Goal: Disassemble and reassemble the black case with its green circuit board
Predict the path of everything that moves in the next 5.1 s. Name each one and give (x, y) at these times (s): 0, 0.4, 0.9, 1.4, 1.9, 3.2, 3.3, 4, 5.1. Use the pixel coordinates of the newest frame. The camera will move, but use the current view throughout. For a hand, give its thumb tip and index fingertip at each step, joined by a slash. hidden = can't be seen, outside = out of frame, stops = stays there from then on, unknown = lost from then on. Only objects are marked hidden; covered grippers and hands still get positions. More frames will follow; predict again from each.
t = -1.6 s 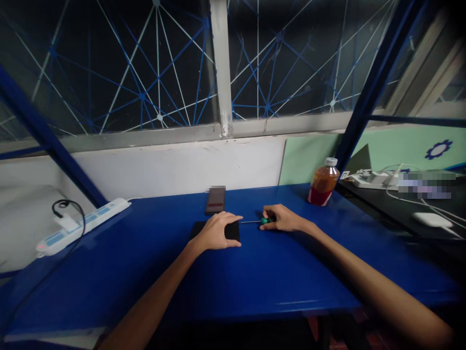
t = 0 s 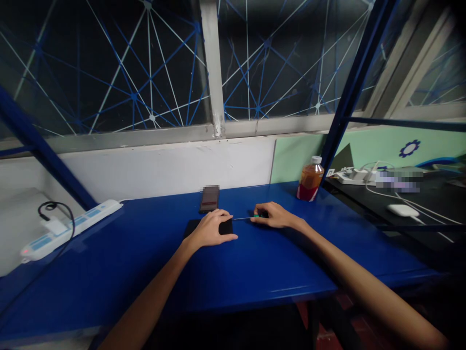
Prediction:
right hand: (253, 220)/(257, 218) (255, 224)/(258, 217) (254, 218)/(254, 215) (254, 223)/(257, 216) (252, 222)/(258, 217) (252, 222)/(260, 217) (253, 220)/(260, 217) (253, 220)/(261, 216) (257, 226)/(266, 224)

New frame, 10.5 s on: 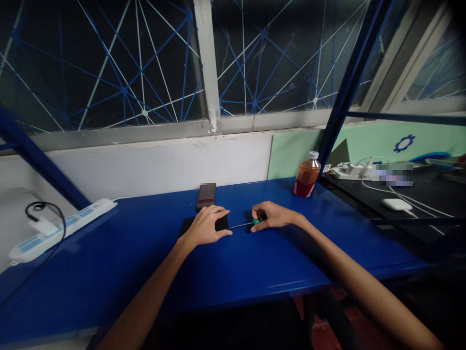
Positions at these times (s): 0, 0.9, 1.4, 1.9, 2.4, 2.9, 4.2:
left hand: (233, 232)/(231, 212) (233, 234)/(234, 217) (229, 234)/(234, 221) (230, 231)/(234, 224) stops

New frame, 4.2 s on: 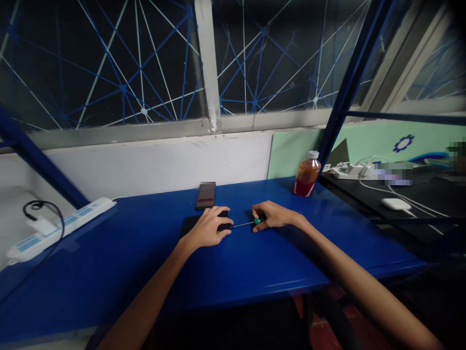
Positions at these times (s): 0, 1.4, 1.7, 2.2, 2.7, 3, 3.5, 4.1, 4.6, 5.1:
green-handled screwdriver: (256, 222) (255, 221) (252, 221) (255, 221) (257, 220) (257, 219) (266, 201) (267, 201) (267, 201) (270, 198)
left hand: (230, 231)/(235, 226) (231, 231)/(235, 226) (231, 231)/(235, 226) (232, 231)/(235, 226) (233, 228)/(235, 226) (233, 227)/(234, 227) (234, 219)/(236, 221) (239, 210)/(239, 214) (240, 211)/(242, 214) (246, 207)/(247, 205)
right hand: (255, 233)/(259, 221) (254, 231)/(259, 222) (252, 224)/(256, 221) (255, 232)/(258, 220) (256, 230)/(260, 219) (256, 229)/(260, 218) (262, 210)/(271, 203) (264, 209)/(273, 202) (264, 209)/(273, 202) (267, 202)/(277, 198)

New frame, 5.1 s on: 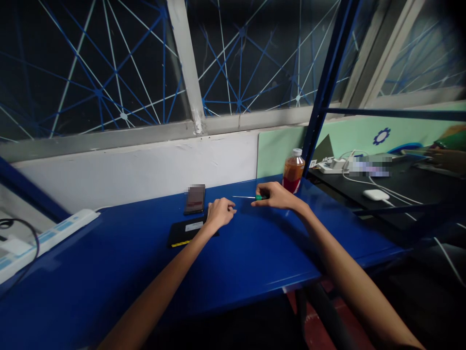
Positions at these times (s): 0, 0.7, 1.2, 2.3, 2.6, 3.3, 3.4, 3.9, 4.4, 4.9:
green-handled screwdriver: (256, 198) (254, 200) (253, 202) (247, 214) stops
black case: (193, 230) (197, 231) (197, 243) (203, 233) (200, 234) stops
left hand: (235, 210)/(235, 207) (212, 233)/(215, 220) (209, 231)/(213, 219) (217, 238)/(213, 219) (228, 249)/(225, 217) (228, 244)/(224, 218) stops
right hand: (253, 203)/(263, 199) (251, 207)/(260, 201) (250, 208)/(259, 202) (245, 218)/(254, 219) stops

